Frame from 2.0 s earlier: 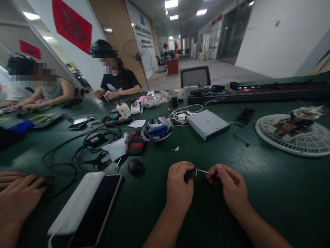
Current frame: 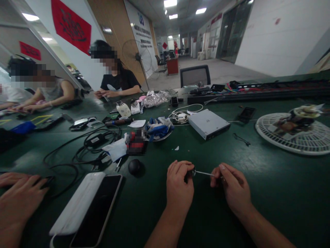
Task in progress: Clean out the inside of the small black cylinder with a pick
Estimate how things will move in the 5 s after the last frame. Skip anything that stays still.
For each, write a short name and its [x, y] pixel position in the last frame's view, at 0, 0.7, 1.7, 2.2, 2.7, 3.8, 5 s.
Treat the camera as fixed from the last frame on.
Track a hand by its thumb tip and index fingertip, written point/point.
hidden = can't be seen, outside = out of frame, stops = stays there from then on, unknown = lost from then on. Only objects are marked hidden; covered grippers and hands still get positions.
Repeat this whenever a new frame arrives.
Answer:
metal pick with amber handle: [214, 176] [218, 173] [217, 167] [218, 167] [218, 168] [208, 168] [201, 172]
small round metal insert: [194, 172] [203, 174] [203, 171] [203, 169] [200, 171] hidden hidden
left hand: [187, 172]/[194, 169] [185, 171]/[190, 164] [197, 179]/[199, 168] [192, 175]/[197, 166] [194, 175]/[200, 170] [188, 179]/[194, 166] [191, 171]/[190, 163]
right hand: [218, 165]/[214, 178] [225, 164]/[213, 169] [206, 170]/[211, 170] [205, 170]/[214, 171] [204, 173]/[213, 172] [201, 175]/[199, 172] [196, 175]/[194, 178]

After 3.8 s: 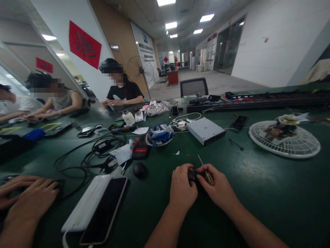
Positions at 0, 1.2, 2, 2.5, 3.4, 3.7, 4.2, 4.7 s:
small black cylinder: [192, 175] hidden [192, 165] [188, 171] stops
metal pick with amber handle: [205, 170] [200, 173] [206, 165] [208, 176] [207, 174] [209, 175] [206, 173] [206, 174]
left hand: [188, 181]/[193, 168] [191, 173]/[189, 167] [190, 169]/[191, 161] [186, 172]/[193, 168] [191, 172]/[195, 163] [191, 172]/[196, 164] [191, 171]/[196, 163] [191, 171]/[195, 161]
right hand: [199, 176]/[198, 173] [195, 176]/[193, 179] [202, 166]/[200, 165] [206, 167]/[205, 177] [207, 166]/[204, 175] [208, 166]/[205, 177] [205, 166]/[202, 175] [205, 165]/[202, 175]

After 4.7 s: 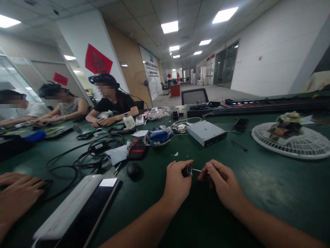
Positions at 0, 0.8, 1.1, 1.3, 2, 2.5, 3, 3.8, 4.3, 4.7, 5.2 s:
small black cylinder: [187, 171] [188, 174] [187, 173] [183, 167] [188, 170] [191, 171] [189, 170] [192, 172] [192, 176] [191, 173] [186, 170]
metal pick with amber handle: [206, 173] [209, 173] [210, 176] [215, 164] [213, 164] [215, 160] [215, 160] [216, 162] [210, 162] [212, 166] [209, 172]
small round metal insert: [189, 169] [191, 174] [190, 172] [200, 174] [199, 169] [198, 167] [196, 168] [198, 171] [196, 172] [194, 172] [190, 169]
left hand: [190, 173]/[195, 162] [186, 174]/[196, 161] [185, 173]/[194, 160] [184, 169]/[187, 156] [189, 176]/[192, 168] [198, 175]/[198, 167] [195, 173]/[194, 164] [196, 176]/[198, 169] [193, 179]/[198, 176] [191, 175]/[194, 169] [187, 173]/[189, 164]
right hand: [205, 163]/[202, 175] [208, 161]/[205, 174] [207, 163]/[206, 178] [216, 158]/[209, 168] [203, 174]/[206, 172] [202, 170]/[210, 170] [201, 172]/[209, 169] [200, 170]/[210, 168] [197, 175]/[205, 172] [206, 162]/[202, 161] [213, 162]/[203, 173]

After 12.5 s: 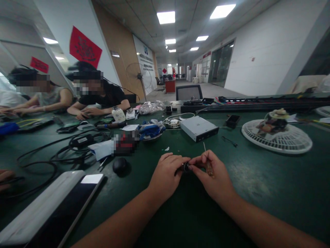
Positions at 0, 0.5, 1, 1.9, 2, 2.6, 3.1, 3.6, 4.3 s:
small black cylinder: [184, 167] [186, 172] [178, 166] [178, 167] [178, 168] [178, 168] [178, 168] [177, 169] [179, 170]
metal pick with amber handle: [207, 161] [205, 160] [199, 158] [199, 170] [200, 172] [198, 170] stops
small round metal insert: [187, 167] [183, 166] [179, 166] [180, 166] [180, 166] [179, 168] [179, 167] [179, 168] [179, 170]
left hand: [180, 168]/[192, 161] [178, 174]/[194, 169] [173, 170]/[181, 162] [183, 167]/[179, 169] [184, 168]/[178, 170] [181, 167]/[177, 170] [182, 166]/[178, 170] [182, 167]/[178, 167] [179, 170]/[183, 170]
right hand: [191, 166]/[202, 163] [188, 170]/[200, 162] [206, 154]/[191, 156] [199, 160]/[193, 176] [198, 161]/[195, 181] [197, 161]/[192, 178] [198, 160]/[193, 177] [195, 160]/[192, 179] [195, 162]/[190, 179]

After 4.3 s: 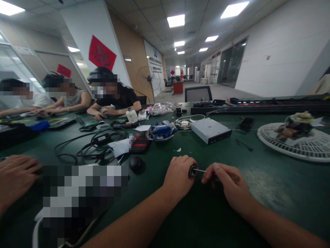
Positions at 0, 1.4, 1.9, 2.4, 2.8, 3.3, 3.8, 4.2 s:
metal pick with amber handle: [213, 173] [214, 168] [218, 169] [222, 169] [218, 168] [215, 169] [215, 174] [215, 176]
small round metal insert: [193, 171] [198, 169] [200, 169] [201, 169] [200, 170] [196, 169] [192, 166] [193, 165]
left hand: [193, 171]/[197, 171] [196, 174]/[198, 170] [196, 174]/[201, 169] [198, 174]/[201, 169] [199, 175]/[201, 171] [194, 172]/[199, 169] [192, 168]/[195, 166] [196, 167]/[196, 166]
right hand: [212, 163]/[206, 180] [203, 173]/[204, 172] [205, 172]/[210, 173] [206, 172]/[217, 174] [205, 173]/[215, 174] [205, 172]/[210, 176] [210, 170]/[201, 176] [210, 172]/[203, 181]

